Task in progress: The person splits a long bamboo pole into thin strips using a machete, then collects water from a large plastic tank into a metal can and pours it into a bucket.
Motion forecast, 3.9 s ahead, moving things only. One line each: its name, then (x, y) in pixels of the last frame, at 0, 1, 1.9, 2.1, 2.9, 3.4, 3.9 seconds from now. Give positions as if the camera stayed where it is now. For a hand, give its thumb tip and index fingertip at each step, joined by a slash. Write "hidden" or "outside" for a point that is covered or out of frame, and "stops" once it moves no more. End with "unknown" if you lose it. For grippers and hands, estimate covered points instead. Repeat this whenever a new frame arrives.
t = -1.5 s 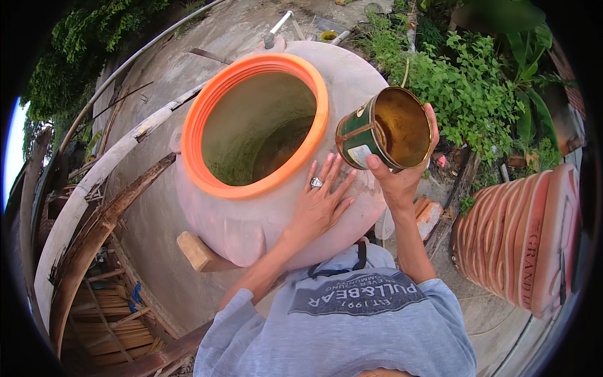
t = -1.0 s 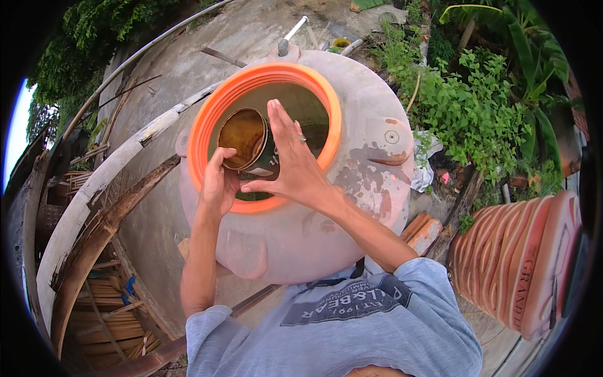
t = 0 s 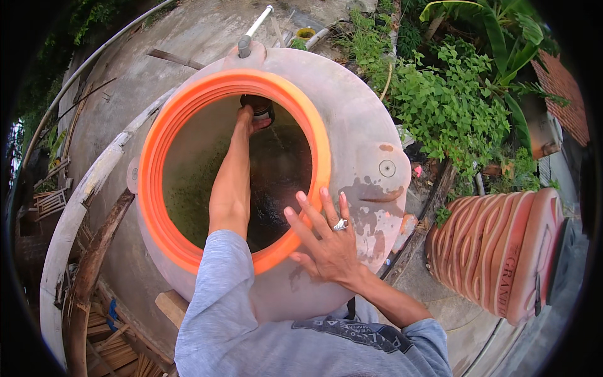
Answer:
left hand: (251, 104)/(255, 105) (255, 100)/(256, 96) (257, 94)/(255, 92) (256, 95)/(260, 91) (257, 101)/(256, 95) stops
right hand: (288, 255)/(289, 212) (359, 193)/(381, 165) (366, 188)/(388, 162) (366, 190)/(389, 163) (361, 193)/(383, 163) (359, 193)/(383, 163) (316, 258)/(333, 225)

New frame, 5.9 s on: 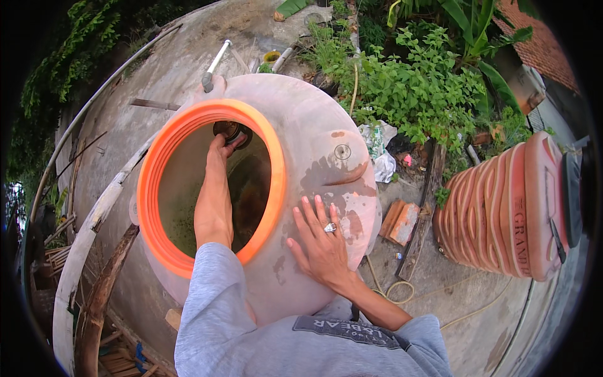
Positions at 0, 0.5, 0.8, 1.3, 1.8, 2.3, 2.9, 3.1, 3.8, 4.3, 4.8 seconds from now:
green metal can: (233, 134) (205, 161) (197, 167) (362, 148) (437, 271) (388, 332) (354, 333) (351, 334) (362, 342) (427, 255) (211, 217)
left hand: (226, 134)/(228, 127) (194, 167)/(201, 159) (179, 177)/(189, 161) (338, 150)/(345, 134) (430, 268)/(438, 257) (398, 307)/(398, 297) (361, 283)/(358, 275) (361, 288)/(358, 280) (365, 280)/(365, 269) (402, 275)/(405, 252) (195, 239)/(188, 208)
right hand: (291, 241)/(300, 210) (296, 237)/(300, 211) (323, 234)/(329, 208) (388, 234)/(430, 191) (421, 282)/(456, 271) (378, 328)/(396, 337) (345, 332)/(358, 339) (343, 333)/(357, 339) (359, 334)/(376, 339) (415, 262)/(448, 253) (221, 266)/(221, 205)

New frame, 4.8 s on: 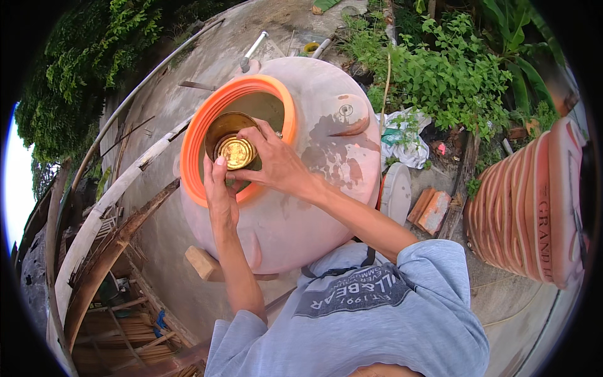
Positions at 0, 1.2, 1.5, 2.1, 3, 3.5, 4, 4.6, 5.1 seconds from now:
green metal can: (234, 143) (269, 106) (268, 108) (264, 108) (265, 108) (265, 108) (267, 106) stops
left hand: (219, 156)/(220, 142) (252, 92)/(262, 97) (250, 96)/(261, 99) (252, 94)/(260, 97) (253, 92)/(260, 95) (252, 92)/(259, 93) (251, 84)/(258, 86) (246, 78)/(253, 80) (250, 77)/(256, 78)
right hand: (234, 179)/(241, 133) (319, 143)/(327, 123) (313, 159)/(318, 137) (308, 183)/(314, 156) (301, 201)/(305, 171) (305, 196)/(309, 167) (333, 138)/(348, 110) (325, 146)/(332, 115) (326, 144)/(333, 112)

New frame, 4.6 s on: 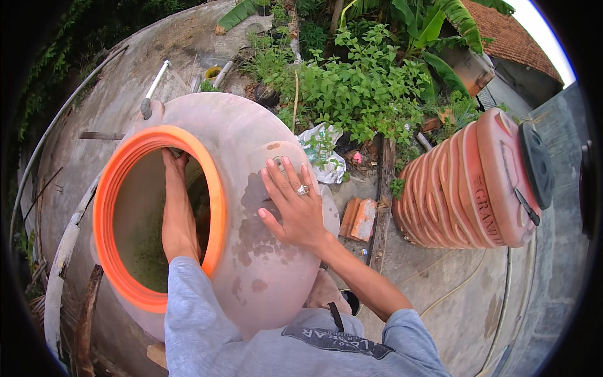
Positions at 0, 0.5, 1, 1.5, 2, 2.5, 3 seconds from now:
left hand: (150, 122)/(157, 122) (154, 120)/(160, 120) (154, 121)/(160, 121) (156, 122)/(161, 122) (158, 133)/(163, 132) (165, 137)/(170, 137) (163, 170)/(166, 168)
right hand: (264, 212)/(267, 173) (265, 208)/(268, 169) (260, 213)/(263, 179) (269, 212)/(281, 230) (270, 220)/(281, 238) (257, 224)/(277, 237) (256, 218)/(273, 230)

